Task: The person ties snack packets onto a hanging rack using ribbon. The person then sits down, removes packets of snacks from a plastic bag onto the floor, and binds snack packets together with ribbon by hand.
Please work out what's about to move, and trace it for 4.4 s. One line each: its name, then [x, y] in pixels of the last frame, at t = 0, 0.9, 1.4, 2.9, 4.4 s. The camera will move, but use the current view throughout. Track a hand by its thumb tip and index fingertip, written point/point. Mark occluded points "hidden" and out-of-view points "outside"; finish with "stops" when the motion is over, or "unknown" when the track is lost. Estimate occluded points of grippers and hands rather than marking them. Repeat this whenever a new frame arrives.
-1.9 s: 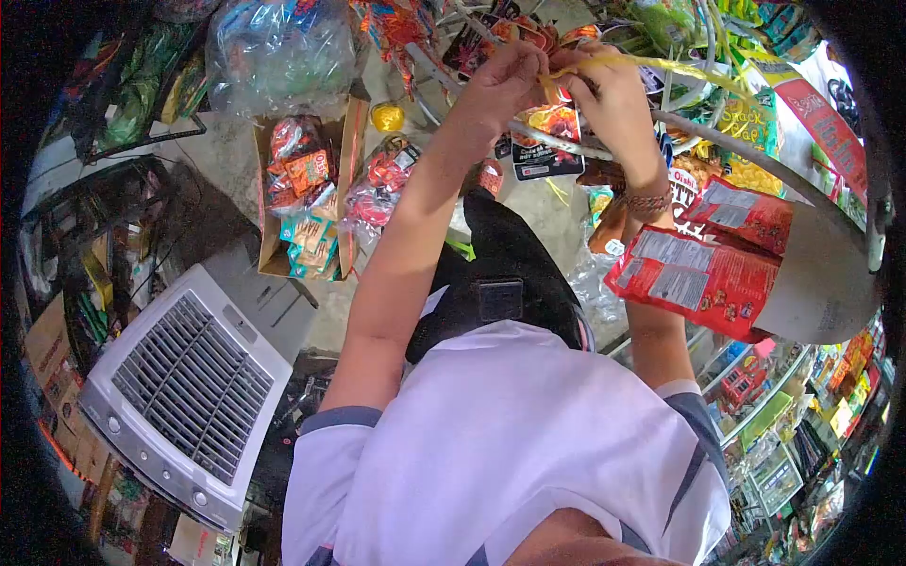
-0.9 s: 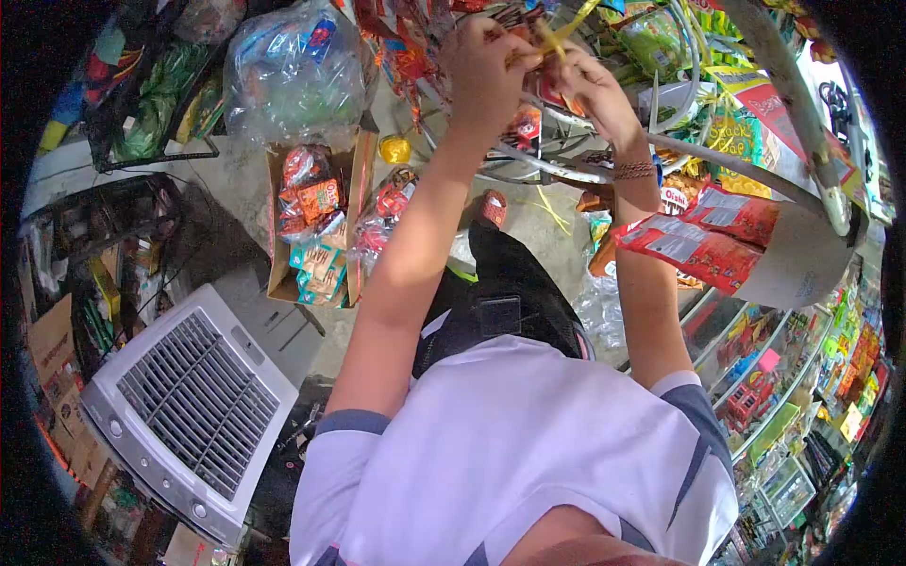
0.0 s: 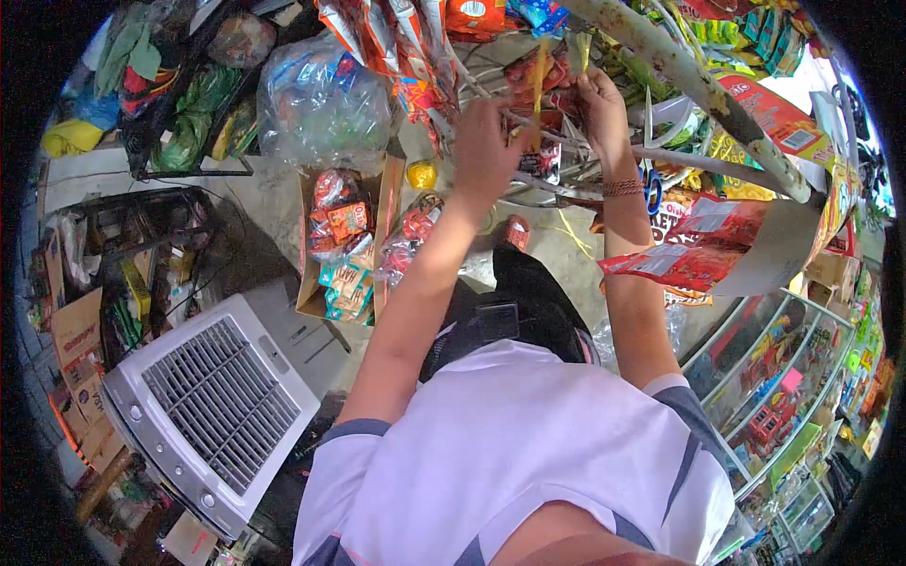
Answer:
bunch of red and black snack packets: [538, 106] [549, 132] [574, 87] [540, 158] [483, 162]
yellow tying ribbon: [555, 64] [608, 51] [628, 51] outside [691, 5]
left hand: [529, 129]/[507, 107] [521, 102]/[511, 102] [569, 70]/[566, 87] unknown
right hand: [582, 74]/[571, 70] [599, 68]/[593, 67] [603, 72]/[597, 73] outside outside

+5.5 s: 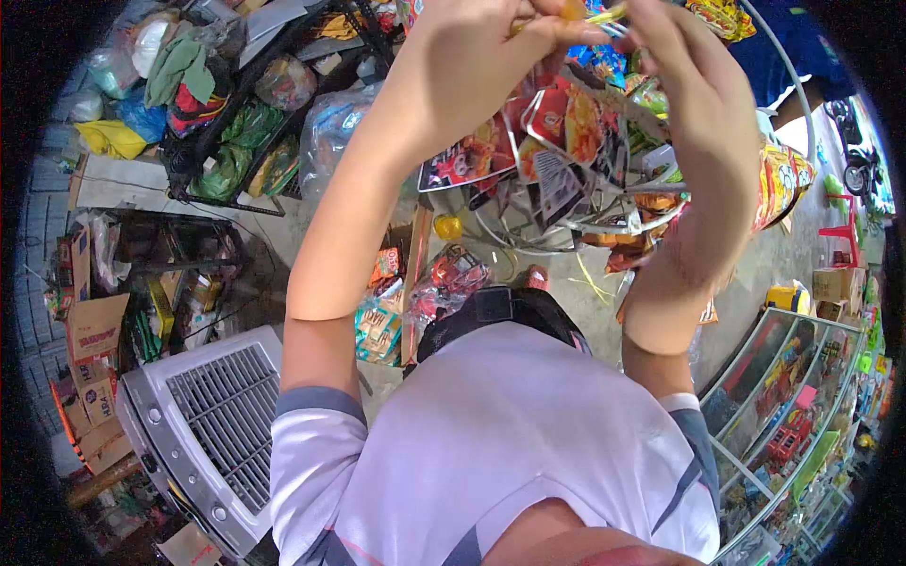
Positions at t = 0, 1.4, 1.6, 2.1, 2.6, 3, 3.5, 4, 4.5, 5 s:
bunch of red and black snack packets: [524, 141] [496, 123] [508, 155] [526, 174] [519, 173] [517, 125] [494, 143] [516, 165] [502, 184] [517, 162]
yellow tying ribbon: [592, 17] [482, 32] [546, 44] [581, 60] [570, 49] outside [529, 57] [572, 24] [267, 214] [510, 28]
left hand: [584, 29]/[547, 22] outside outside/[583, 20] [590, 1]/[546, 36] outside outside/[401, 9] [348, 100]/[374, 119] [513, 37]/[537, 36] [517, 60]/[520, 7] [539, 35]/[536, 29]
right hand: [634, 18]/[629, 17] [568, 43]/[555, 28] [625, 53]/[585, 34] [641, 34]/[623, 88] [707, 28]/[715, 26] [710, 21]/outside [703, 43]/[689, 40] outside outside [560, 29]/outside

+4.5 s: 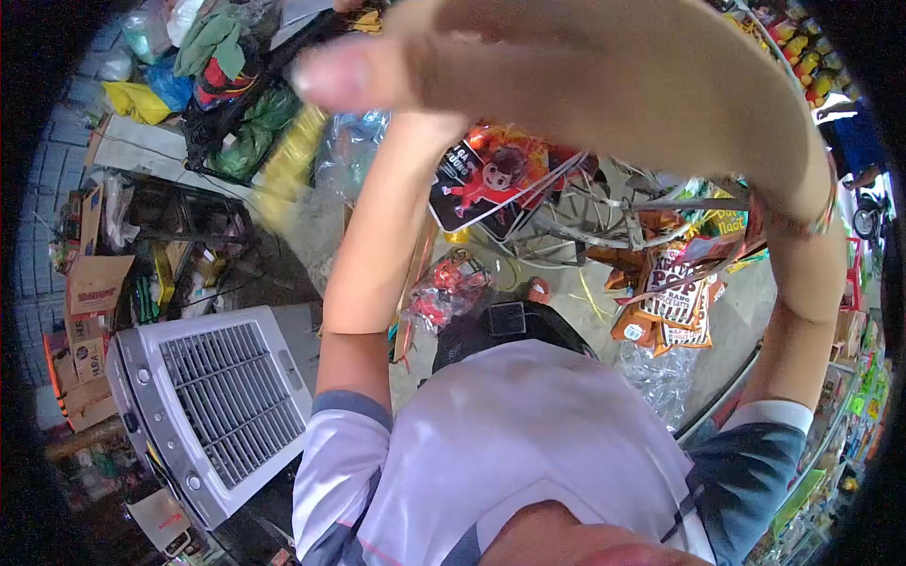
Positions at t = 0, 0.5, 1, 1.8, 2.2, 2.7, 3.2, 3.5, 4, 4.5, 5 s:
bunch of red and black snack packets: [507, 177] [524, 161] [532, 153] [524, 158] [515, 145] [502, 134] [493, 125] [476, 130] [476, 130] [476, 130] hidden
yellow tying ribbon: [290, 163] [525, 32] [513, 63] [537, 50] [520, 37] [564, 37] [539, 51] [554, 58] hidden hidden hidden
left hand: [530, 61]/[536, 15] [551, 41]/[550, 36] [561, 41]/[541, 40] [532, 36]/[544, 34] [526, 19]/[540, 25] outside/[508, 6] outside/[451, 16] [278, 55]/[293, 49] [410, 353]/[400, 356] [435, 411]/[424, 413] [481, 338]/[470, 342]
right hand: outside [567, 34]/[557, 7] outside [573, 50]/[591, 45] [563, 49]/[602, 49] [600, 41]/[658, 79] [629, 99]/[656, 95] [759, 272]/[752, 255] [525, 386]/[528, 393] [546, 432]/[550, 438] [564, 333]/[558, 337]

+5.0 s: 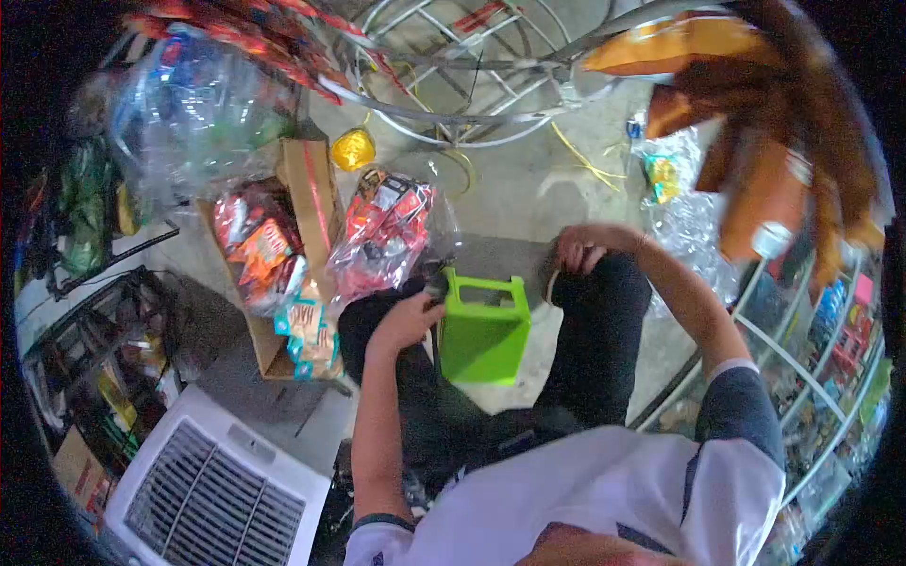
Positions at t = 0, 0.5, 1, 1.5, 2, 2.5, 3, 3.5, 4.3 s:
blue-handled scissors: [633, 133] [633, 133] [633, 133] [633, 133] [633, 133] [621, 143] [596, 153] [509, 196] [509, 196]
clear bag of red snack packets: [371, 262] [371, 262] [371, 262] [371, 262] [371, 262] [371, 262] [371, 262] [371, 262] [376, 243]
loose yellow ribbon strips: [587, 163] [587, 163] [587, 163] [587, 163] [587, 163] [587, 163] [565, 174] [494, 203] [494, 203]
left hand: [442, 315]/[428, 325] [438, 231]/[426, 219] [440, 232]/[430, 222] [463, 330]/[496, 317] [461, 336]/[495, 321] [457, 333]/[489, 312] [460, 326]/[485, 311] [469, 316]/[464, 298] [342, 286]/[340, 282]
right hand: [581, 242]/[573, 248] [611, 156]/[608, 153] [615, 166]/[616, 166] [615, 175]/[617, 174] [618, 162]/[620, 161] [594, 160]/[592, 164] [577, 160]/[576, 162] [621, 256]/[616, 248] [398, 277]/[384, 262]

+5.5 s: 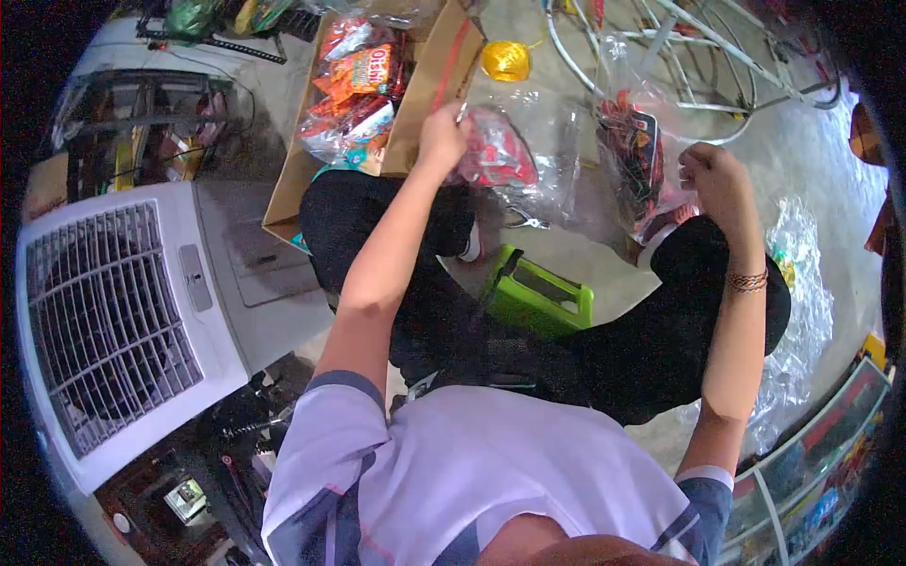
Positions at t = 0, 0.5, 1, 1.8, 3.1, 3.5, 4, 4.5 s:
clear bag of red snack packets: [493, 149] [298, 122] [269, 211] hidden [325, 205] stops
clear bag of black and red snack packets: [633, 153] [643, 170] [634, 168] [660, 186] [721, 214] [729, 220] [697, 206] [632, 178]
left hand: [468, 116]/[459, 113] [98, 137]/[103, 126] [186, 183]/[187, 193] [442, 55]/[426, 53] [617, 201]/[616, 172] [659, 229]/[671, 212] [641, 186]/[620, 198] [568, 542]/[571, 514]
right hand: [690, 160]/[690, 162] [683, 152]/[683, 155] [680, 162]/[671, 163] [734, 178]/[726, 177] [791, 219]/[783, 219] [789, 237]/[783, 235] [757, 211]/[754, 207] [711, 181]/[708, 179]

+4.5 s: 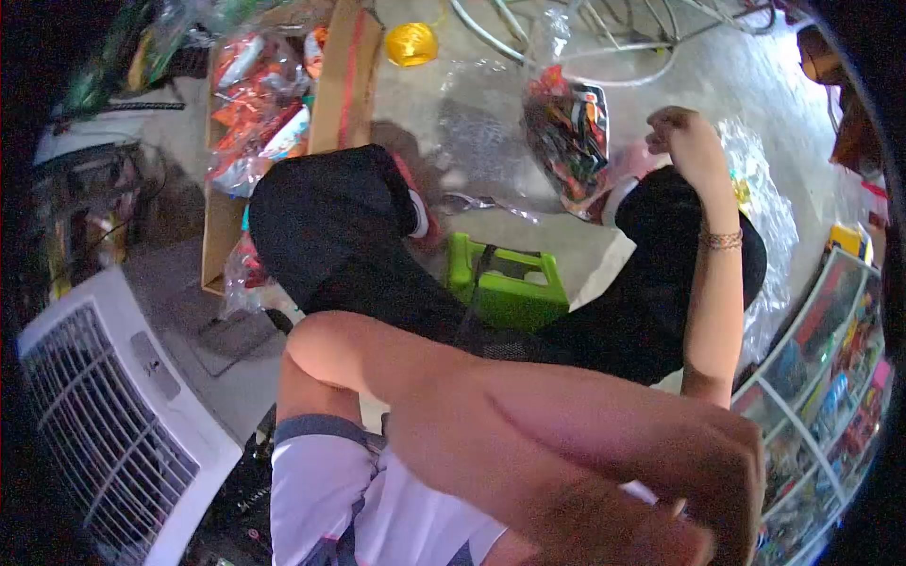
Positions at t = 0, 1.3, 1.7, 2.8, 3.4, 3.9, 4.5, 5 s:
clear bag of black and red snack packets: [569, 134] [531, 149] [521, 143] [504, 109] [507, 82] [527, 90] [525, 85] [518, 44]
left hand: [658, 562]/[644, 527] [560, 347]/[587, 352] [526, 435]/[566, 425] [487, 138]/[502, 161] [475, 111]/[505, 98] [453, 141]/[473, 118] [454, 147]/[470, 129] [473, 153]/[478, 148]
right hand: [664, 123]/[658, 121] [586, 173]/[589, 177] [592, 160]/[588, 156] [551, 89]/[560, 89] [560, 79]/[580, 85] [588, 65]/[608, 74] [602, 32]/[619, 41] [601, 6]/[615, 18]

